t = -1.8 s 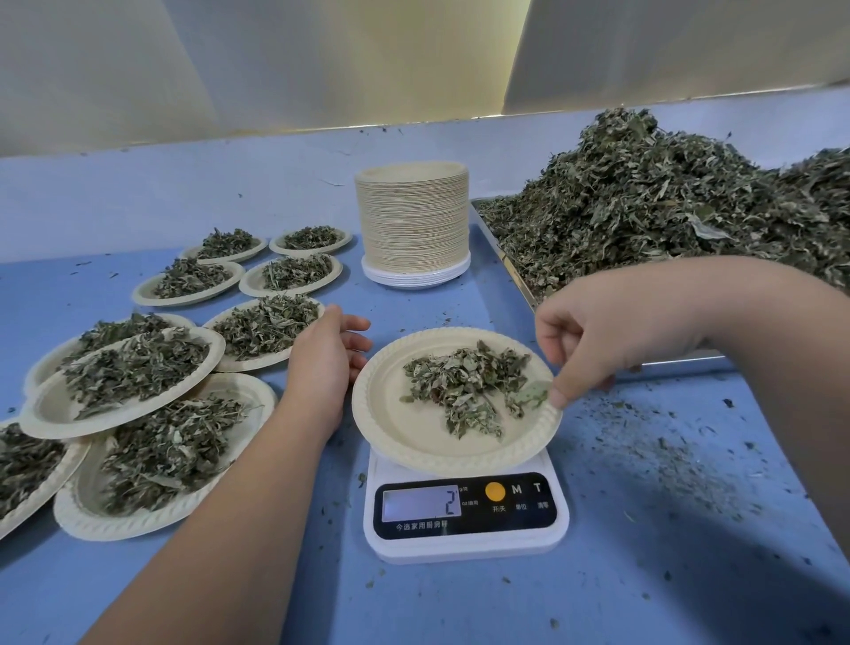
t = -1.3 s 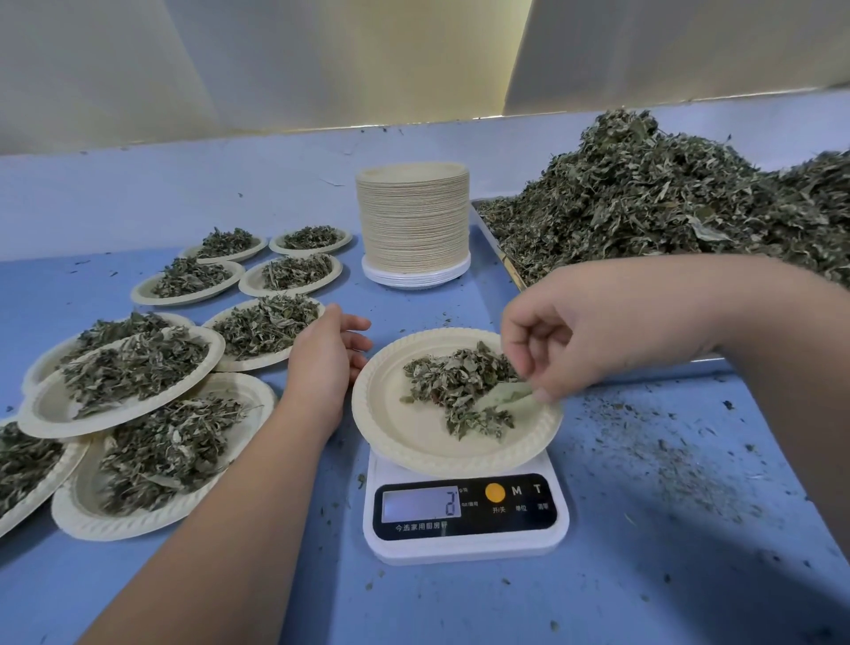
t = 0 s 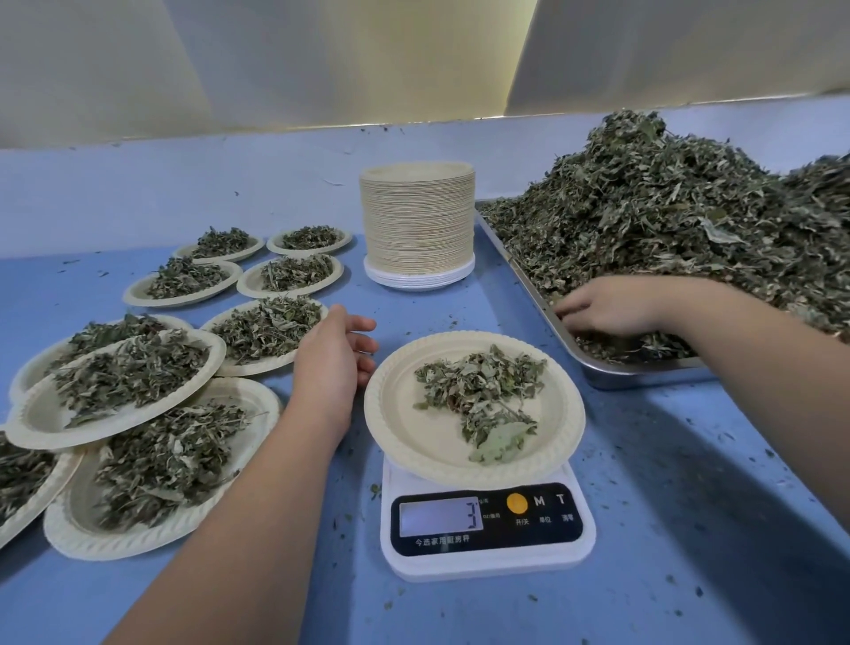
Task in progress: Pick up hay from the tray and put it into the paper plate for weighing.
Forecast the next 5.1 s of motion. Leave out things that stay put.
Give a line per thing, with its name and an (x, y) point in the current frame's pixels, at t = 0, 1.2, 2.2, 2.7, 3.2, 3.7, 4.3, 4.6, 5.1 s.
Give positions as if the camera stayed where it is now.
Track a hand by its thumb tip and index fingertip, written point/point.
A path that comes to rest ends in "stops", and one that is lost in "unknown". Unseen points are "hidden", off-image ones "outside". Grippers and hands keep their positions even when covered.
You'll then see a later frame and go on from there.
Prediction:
handful of dried hay: hidden (606, 361) (598, 312) (431, 345) (439, 408) stops
right hand: (561, 325)/(544, 314) (558, 328)/(589, 366) (571, 251)/(583, 289) (380, 319)/(400, 345) (432, 321)/(432, 332) (476, 309)/(479, 319) (537, 287)/(532, 281) (595, 332)/(587, 288) (652, 298)/(649, 244)

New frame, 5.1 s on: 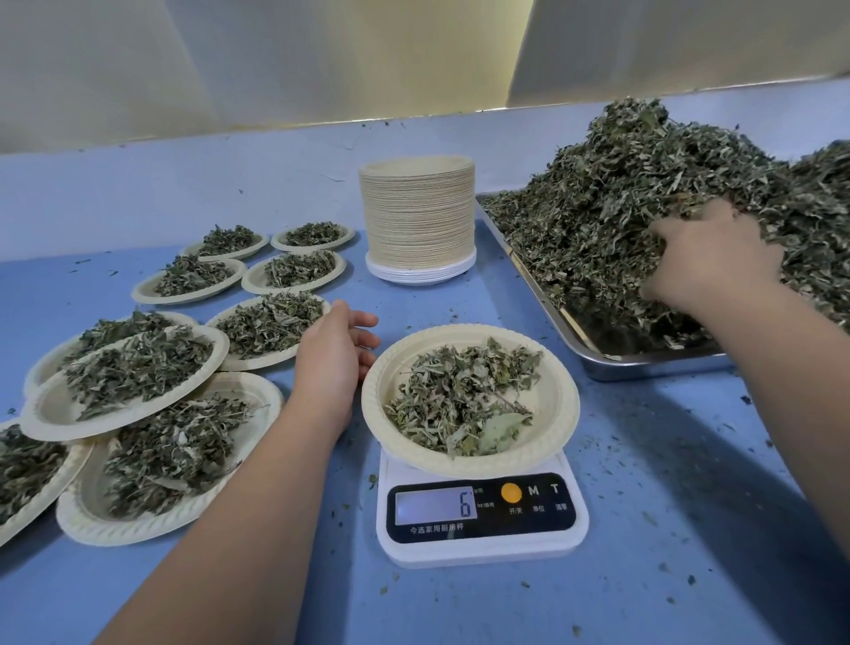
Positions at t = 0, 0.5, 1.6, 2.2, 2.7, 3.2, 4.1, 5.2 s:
beige paper plate: (470, 399) (470, 399) (470, 399) (470, 399) (470, 399) (470, 399) (470, 399) (418, 301)
broad pale green dried leaf: (501, 431) (501, 431) (501, 431) (501, 431) (501, 431) (501, 431) (501, 431) (438, 332)
small bunch of dried hay: hidden (610, 289) (544, 273) (493, 360) (493, 360) (493, 360) hidden hidden
left hand: (338, 302)/(376, 322) (339, 303)/(377, 323) (339, 302)/(376, 323) (338, 303)/(376, 323) (338, 303)/(376, 323) (338, 302)/(375, 322) (376, 327)/(364, 357) (318, 281)/(329, 291)
right hand: (653, 288)/(650, 235) (595, 286)/(602, 268) (507, 221)/(507, 251) (522, 251)/(532, 272) (575, 338)/(574, 306) (596, 322)/(595, 309) (531, 326)/(539, 338) (496, 268)/(476, 271)

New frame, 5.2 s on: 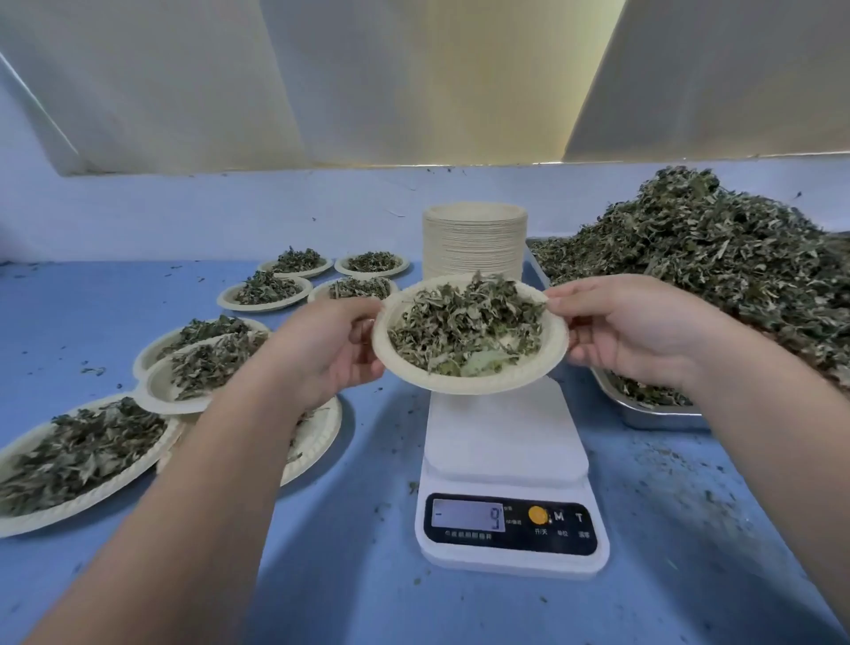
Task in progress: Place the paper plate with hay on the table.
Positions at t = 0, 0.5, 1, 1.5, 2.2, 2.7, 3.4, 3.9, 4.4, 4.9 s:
beige paper plate: (470, 334) (358, 295) (277, 240) (201, 244) (213, 266) stops
beige paper plate: (474, 213) (474, 213) (474, 213) (474, 213) (474, 213) (474, 213) (474, 213) (474, 213) (471, 216) (473, 188)
broad pale green dried leaf: (486, 362) (348, 311) (249, 246) (179, 246) hidden hidden hidden hidden hidden hidden
left hand: (387, 307)/(395, 317) (281, 294)/(294, 299) (232, 239)/(238, 251) (181, 258)/(176, 251) (214, 270)/(212, 280) (266, 219)/(271, 219) (428, 302)/(432, 305) (402, 344)/(420, 334) (416, 343)/(432, 335) (416, 343)/(434, 334)
right hand: (542, 312)/(524, 313) (422, 288)/(414, 288) (315, 253)/(314, 252) (258, 235)/(258, 239) (299, 257)/(296, 260) (331, 235)/(326, 240) (519, 288)/(517, 291) (498, 213)/(499, 203) (486, 212)/(491, 220) (486, 186)/(494, 198)

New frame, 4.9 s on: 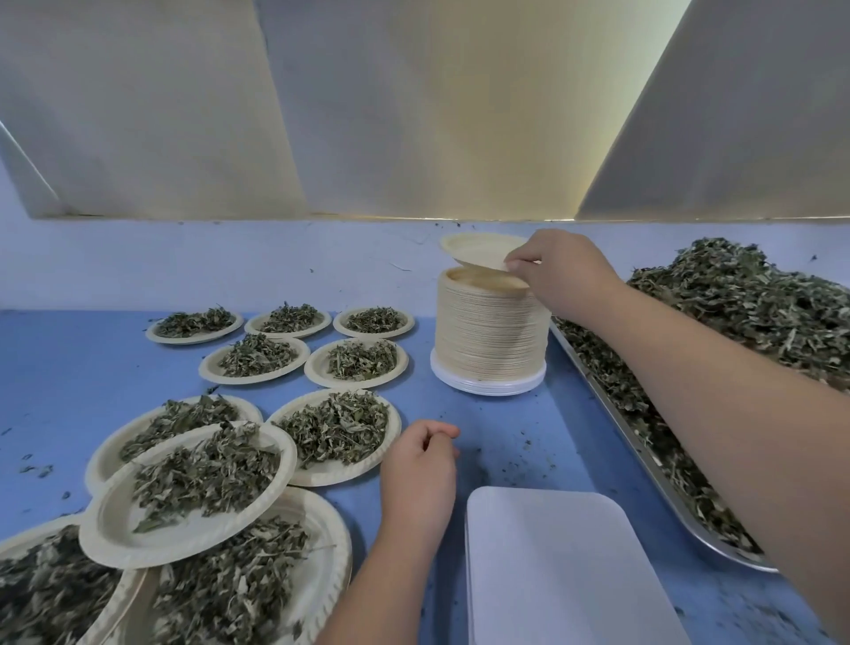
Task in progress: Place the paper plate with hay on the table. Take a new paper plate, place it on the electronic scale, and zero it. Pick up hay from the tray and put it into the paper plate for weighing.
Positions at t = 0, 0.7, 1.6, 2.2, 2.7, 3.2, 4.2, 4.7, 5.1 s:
beige paper plate: (491, 251) (561, 529) (571, 565) stops
handful of dried hay: hidden hidden (694, 440) (674, 458) (704, 447) (587, 511) (560, 565) stops
right hand: (516, 257)/(522, 268) (670, 633)/(629, 614) (668, 447)/(678, 409) (669, 445)/(688, 456) (690, 393)/(702, 426) (554, 465)/(568, 495) (639, 438)/(656, 463) (645, 488)/(716, 553) (655, 481)/(711, 518)

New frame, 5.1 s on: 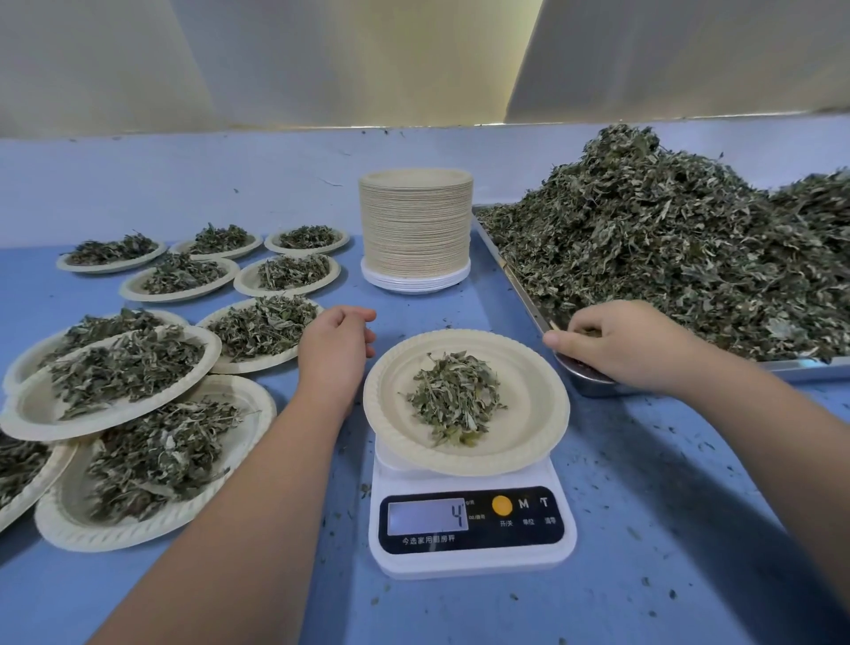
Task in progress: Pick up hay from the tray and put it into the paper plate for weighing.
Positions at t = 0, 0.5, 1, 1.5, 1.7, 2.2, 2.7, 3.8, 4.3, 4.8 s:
handful of dried hay: (580, 338) (569, 312) (501, 351) (498, 375) (498, 375) (498, 375) (498, 375) (498, 375) (498, 375) hidden
small bunch of dried hay: hidden hidden hidden hidden hidden hidden hidden (590, 309) (523, 294) (514, 397)
right hand: (542, 334)/(586, 359) (528, 256)/(544, 284) (469, 285)/(476, 311) (557, 288)/(563, 316) (562, 312)/(560, 326) (567, 308)/(566, 333) (631, 245)/(621, 300) (566, 298)/(560, 296) (487, 306)/(481, 299) (507, 379)/(485, 349)

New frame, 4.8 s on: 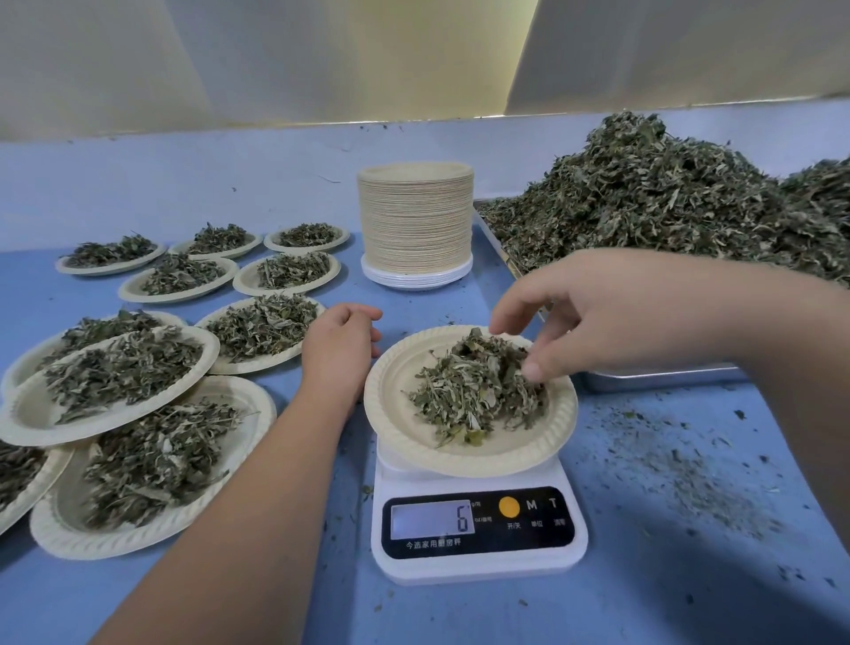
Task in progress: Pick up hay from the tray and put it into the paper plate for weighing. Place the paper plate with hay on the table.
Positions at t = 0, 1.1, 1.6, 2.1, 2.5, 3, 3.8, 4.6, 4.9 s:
beige paper plate: (470, 400) (470, 400) (470, 400) (470, 400) (470, 400) (470, 400) (424, 364) (167, 261) (189, 270)
handful of dried hay: (457, 398) (457, 398) (457, 398) (457, 398) (457, 398) (457, 398) (412, 360) (160, 259) (184, 270)
pinch of dried hay: hidden (610, 343) (599, 318) (574, 295) (576, 294) hidden hidden hidden hidden
left hand: (357, 322)/(380, 314) (359, 321)/(381, 315) (358, 321)/(382, 315) (358, 322)/(382, 315) (360, 322)/(383, 315) (363, 320)/(360, 339) (323, 360)/(345, 372) (58, 213)/(72, 229) (104, 224)/(114, 244)
right hand: (512, 376)/(489, 345) (586, 345)/(599, 350) (577, 325)/(578, 317) (556, 282)/(552, 284) (564, 278)/(556, 278) (550, 303)/(556, 316) (509, 321)/(498, 340) (234, 262)/(233, 260) (246, 271)/(255, 274)

